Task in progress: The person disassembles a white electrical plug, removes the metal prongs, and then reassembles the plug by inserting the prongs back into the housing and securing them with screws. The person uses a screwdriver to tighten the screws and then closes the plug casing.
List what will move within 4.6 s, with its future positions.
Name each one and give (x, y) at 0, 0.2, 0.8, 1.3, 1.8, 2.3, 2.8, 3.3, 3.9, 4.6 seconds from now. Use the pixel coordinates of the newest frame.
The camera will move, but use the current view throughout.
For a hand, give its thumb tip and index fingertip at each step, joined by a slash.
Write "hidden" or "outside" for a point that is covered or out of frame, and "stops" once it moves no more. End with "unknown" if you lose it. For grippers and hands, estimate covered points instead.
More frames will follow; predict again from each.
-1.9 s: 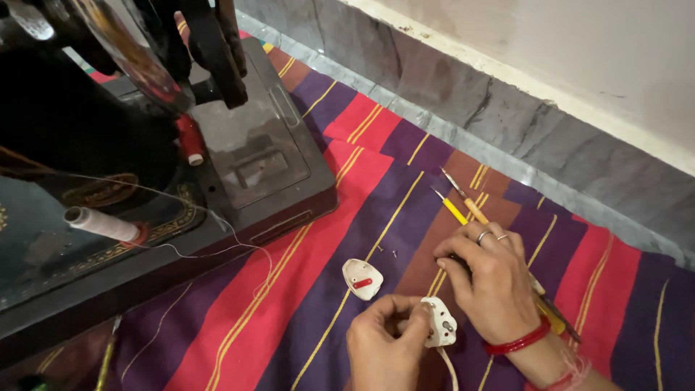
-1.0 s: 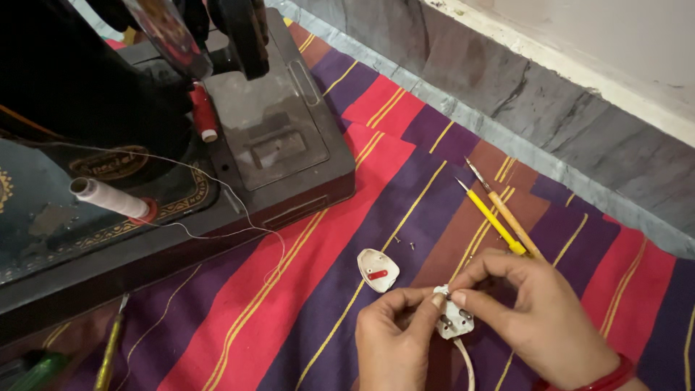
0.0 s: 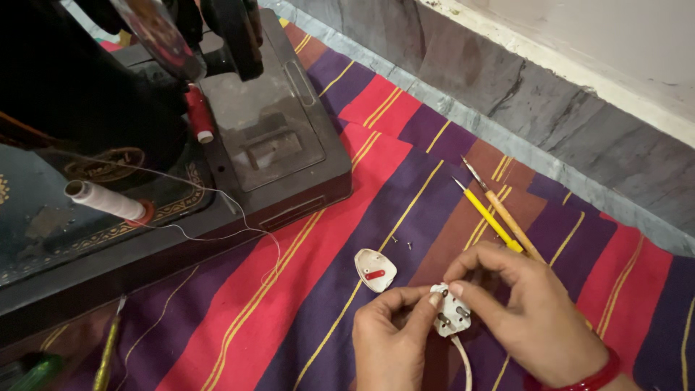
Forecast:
white plug base with cord: (451, 311) (451, 312) (448, 309) (446, 313) (451, 313) (450, 310) (448, 310) (450, 303) stops
metal plug prong: hidden hidden hidden (477, 264) (470, 276) (462, 288) (449, 290) stops
left hand: (434, 296)/(437, 293) (435, 297)/(438, 293) (433, 298)/(434, 292) (431, 304)/(434, 298) (436, 300)/(437, 295) (435, 295)/(434, 288) (433, 295)/(431, 289) (444, 306)/(437, 286) stops
right hand: (458, 294)/(456, 292) (467, 292)/(457, 286) (489, 273)/(486, 263) (593, 220)/(590, 210) (475, 262)/(475, 239) (486, 290)/(471, 273) (468, 295)/(459, 279) (469, 292)/(466, 278) (468, 291)/(465, 276) (471, 288)/(473, 290)

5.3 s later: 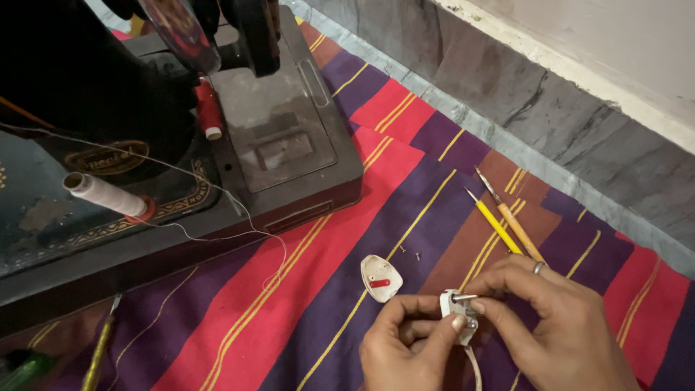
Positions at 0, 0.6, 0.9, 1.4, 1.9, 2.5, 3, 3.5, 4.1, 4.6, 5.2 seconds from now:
white plug base with cord: (457, 313) (449, 307) (452, 309) (455, 300) (432, 298) (458, 323) (455, 318) (448, 313) (446, 314) (444, 310) (440, 306)
metal plug prong: (464, 298) (454, 293) (460, 295) (465, 288) (473, 288) (482, 289) (469, 306) (477, 299) (523, 283) (464, 300) (455, 302)
left hand: (455, 318)/(439, 299) (451, 315)/(439, 298) (455, 317)/(439, 295) (453, 311)/(439, 287) (423, 302)/(420, 285) (448, 326)/(442, 306) (454, 329)/(437, 304) (447, 329)/(428, 303) (448, 322)/(428, 302) stops
right hand: (480, 305)/(476, 293) (473, 296)/(471, 291) (479, 297)/(473, 289) (490, 274)/(497, 286) (542, 276)/(528, 260) (510, 287)/(499, 268) (503, 317)/(494, 297) (506, 307)/(500, 286) (548, 263)/(524, 258) (495, 312)/(493, 296) (483, 312)/(484, 300)

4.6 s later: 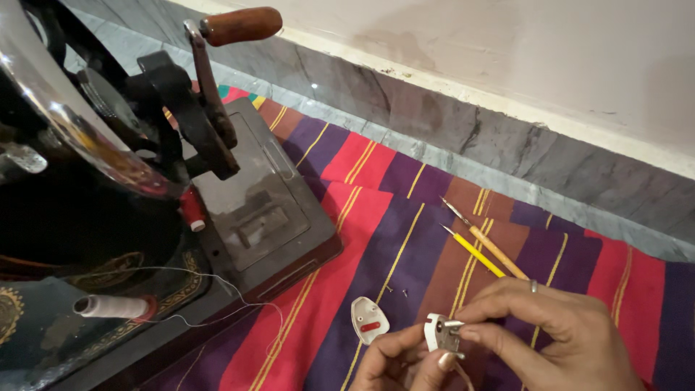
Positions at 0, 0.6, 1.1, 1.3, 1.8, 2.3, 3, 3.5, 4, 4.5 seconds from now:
white plug base with cord: (440, 336) (432, 334) (433, 334) (431, 333) (436, 335) (429, 331) (436, 330) (436, 329) (436, 330) (434, 314)
left hand: (446, 351)/(423, 329) (444, 350)/(421, 330) (443, 351)/(420, 331) (441, 350)/(417, 332) (446, 353)/(423, 331) (441, 349)/(419, 334) (444, 348)/(425, 330) (444, 346)/(424, 328) (447, 346)/(427, 328) (436, 325)/(425, 307)
right hand: (473, 335)/(468, 320) (461, 338)/(459, 327) (465, 335)/(462, 326) (464, 333)/(463, 323) (463, 321)/(476, 328) (465, 332)/(467, 329) (460, 313)/(469, 325) (457, 316)/(472, 330) (457, 323)/(468, 324) (451, 318)/(457, 315)

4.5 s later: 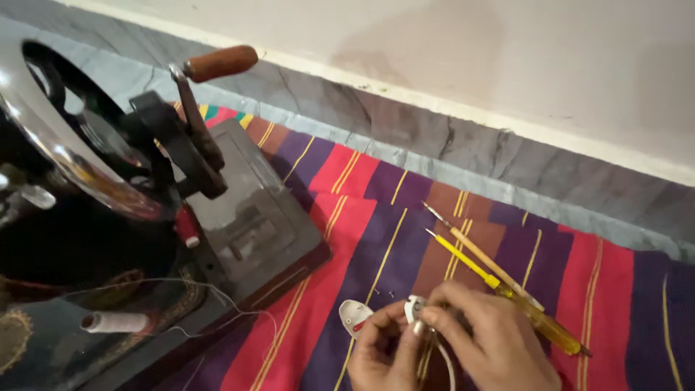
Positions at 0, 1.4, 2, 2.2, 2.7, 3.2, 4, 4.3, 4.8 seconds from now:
white plug base with cord: (416, 312) (418, 315) (425, 322) (451, 317) (492, 310) (520, 250) (599, 290) (620, 298) (608, 273)
metal plug prong: hidden hidden hidden hidden (491, 291) hidden hidden hidden (569, 244)
left hand: (420, 322)/(409, 306) (380, 309)/(388, 310) (403, 309)/(401, 313) (412, 304)/(418, 311) (428, 265)/(430, 263) (500, 245)/(499, 224) (629, 274)/(583, 291) (652, 279)/(623, 304) (603, 277)/(577, 300)
right hand: (429, 314)/(436, 311) (426, 341)/(422, 298) (436, 341)/(420, 323) (481, 331)/(446, 322) (524, 321)/(490, 300) (560, 264)/(509, 248) (601, 303)/(537, 273) (627, 308)/(548, 276) (635, 287)/(567, 274)

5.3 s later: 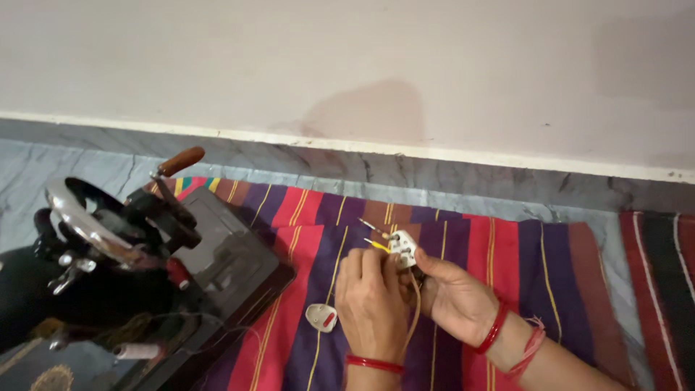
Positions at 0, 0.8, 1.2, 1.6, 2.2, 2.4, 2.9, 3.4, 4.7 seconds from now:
white plug base with cord: (402, 249) (402, 262) (407, 259) (434, 259) (425, 260) (421, 259) (400, 262) (399, 257) (342, 314)
white plug cover: (321, 317) (321, 317) (321, 317) (321, 317) (321, 317) (321, 317) (311, 319) (379, 303) (374, 301)
metal plug prong: (389, 236) (395, 252) (398, 249) (422, 248) (416, 246) (411, 246) (394, 249) (391, 245) (325, 309)
small red cord clamp strip: (328, 320) (328, 320) (328, 320) (328, 320) (328, 320) (328, 320) hidden hidden (375, 302)
left hand: (393, 256)/(386, 261) (354, 307)/(349, 307) (339, 295)/(327, 293) (336, 292)/(336, 290) (352, 299)/(355, 295) (394, 292)/(394, 291) (322, 337)/(293, 302) (382, 317)/(366, 282) (336, 310)/(336, 302)
right hand: (423, 250)/(399, 250) (416, 261)/(402, 269) (423, 257)/(409, 268) (447, 258)/(435, 269) (440, 256)/(427, 266) (437, 256)/(422, 266) (420, 258)/(398, 270) (419, 253)/(394, 267) (380, 304)/(381, 283)

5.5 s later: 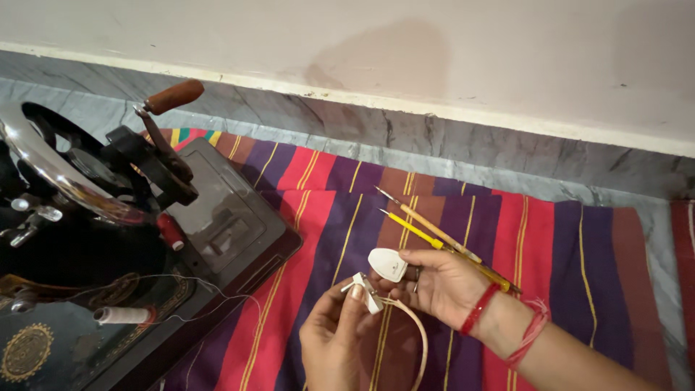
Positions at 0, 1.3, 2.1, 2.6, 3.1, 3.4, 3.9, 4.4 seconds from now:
white plug cover: (388, 264) (386, 262) (382, 269) (460, 188) (465, 186) (460, 191) (462, 189) (429, 215)
left hand: (356, 292)/(360, 282) (334, 300)/(348, 272) (354, 292)/(355, 276) (347, 292)/(345, 277) (348, 293)/(347, 277) (350, 294)/(350, 277) (349, 293)/(350, 278) (366, 296)/(362, 271)
right hand: (404, 253)/(381, 258) (400, 259)/(380, 251) (393, 259)/(374, 261) (483, 172)/(451, 178) (489, 175)/(457, 175) (483, 181)/(451, 179) (487, 179)/(457, 180) (449, 208)/(423, 205)

